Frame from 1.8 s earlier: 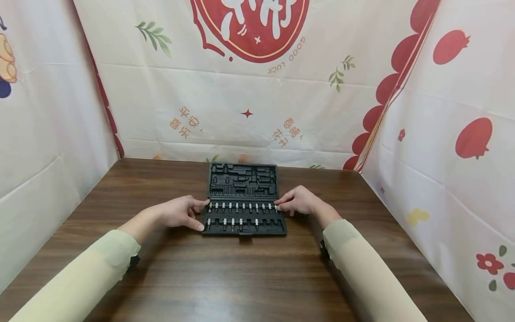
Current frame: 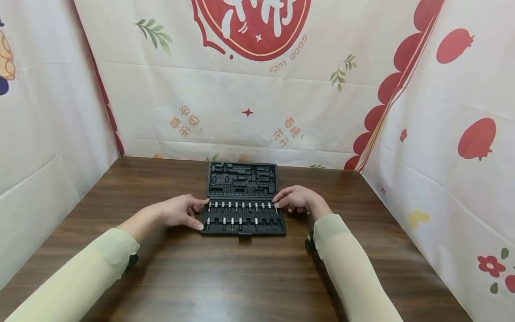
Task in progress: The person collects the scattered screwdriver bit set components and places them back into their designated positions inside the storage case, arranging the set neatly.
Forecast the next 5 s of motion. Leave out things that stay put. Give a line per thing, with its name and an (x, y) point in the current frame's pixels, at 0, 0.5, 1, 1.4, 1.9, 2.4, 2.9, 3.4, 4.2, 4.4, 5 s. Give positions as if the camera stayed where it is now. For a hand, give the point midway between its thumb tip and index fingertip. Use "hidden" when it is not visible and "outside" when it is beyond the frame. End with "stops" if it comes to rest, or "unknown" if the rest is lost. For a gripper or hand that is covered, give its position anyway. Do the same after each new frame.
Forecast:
silver screwdriver bit socket: hidden hidden hidden hidden hidden hidden (323, 207) (324, 207) (326, 204) (324, 198) (304, 193)
right hand: (283, 204) (284, 203) (283, 204) (285, 205) (294, 200) (313, 200) (333, 200) (335, 207) (333, 205) (332, 199) (311, 193)

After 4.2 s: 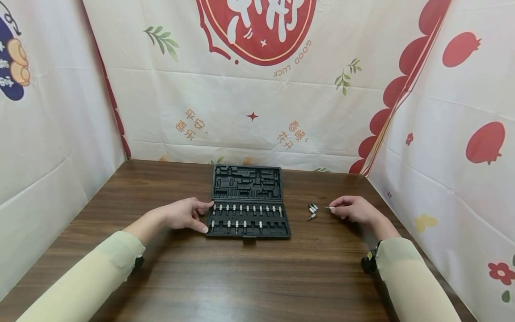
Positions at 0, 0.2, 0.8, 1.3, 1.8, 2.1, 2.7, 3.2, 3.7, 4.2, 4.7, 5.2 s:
silver screwdriver bit socket: (331, 207) (329, 201) (309, 197) (288, 197) (267, 198) (254, 199) (237, 207) (227, 218) (221, 223) stops
right hand: (338, 209) (337, 202) (316, 196) (296, 196) (274, 196) (262, 198) (245, 208) (234, 217) (229, 221) stops

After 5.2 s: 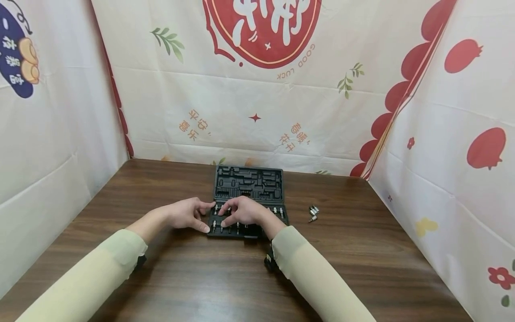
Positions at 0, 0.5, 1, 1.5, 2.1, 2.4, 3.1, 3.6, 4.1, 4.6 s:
right hand: (228, 220) (228, 220) (228, 220) (229, 220) (243, 212) (260, 210) (310, 206) (324, 216) stops

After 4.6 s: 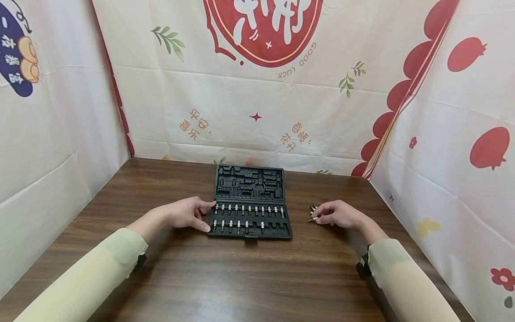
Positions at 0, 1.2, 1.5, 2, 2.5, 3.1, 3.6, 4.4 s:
silver screwdriver bit socket: (314, 219) (297, 212) (289, 211) (275, 210) (261, 217) (255, 222) stops
right hand: (323, 219) (306, 211) (298, 210) (283, 210) (269, 214) (263, 220) stops

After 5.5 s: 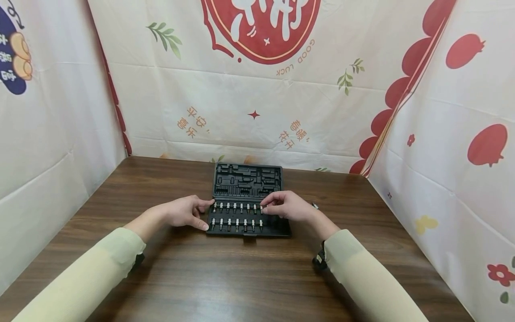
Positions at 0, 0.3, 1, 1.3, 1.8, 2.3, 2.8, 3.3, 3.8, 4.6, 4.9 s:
silver screwdriver bit socket: (315, 206) (315, 206) (315, 206) (315, 206) (315, 206) (315, 206) (317, 206) (320, 204) (315, 196) (291, 200) (289, 201)
right hand: (270, 208) (287, 206) (322, 202) (329, 202) (327, 206) (322, 205) (324, 206) (327, 204) (322, 195) (299, 201) (295, 203)

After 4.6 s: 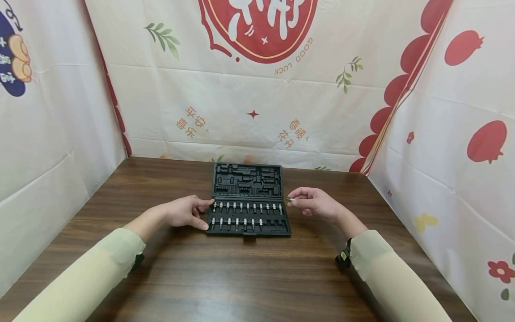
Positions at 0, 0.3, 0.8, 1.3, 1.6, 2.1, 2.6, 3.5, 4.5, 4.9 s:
silver screwdriver bit socket: (291, 199) (288, 200) (284, 204) (275, 216) (271, 220) (269, 222) stops
right hand: (298, 200) (295, 202) (291, 203) (283, 213) (280, 218) (277, 219) stops

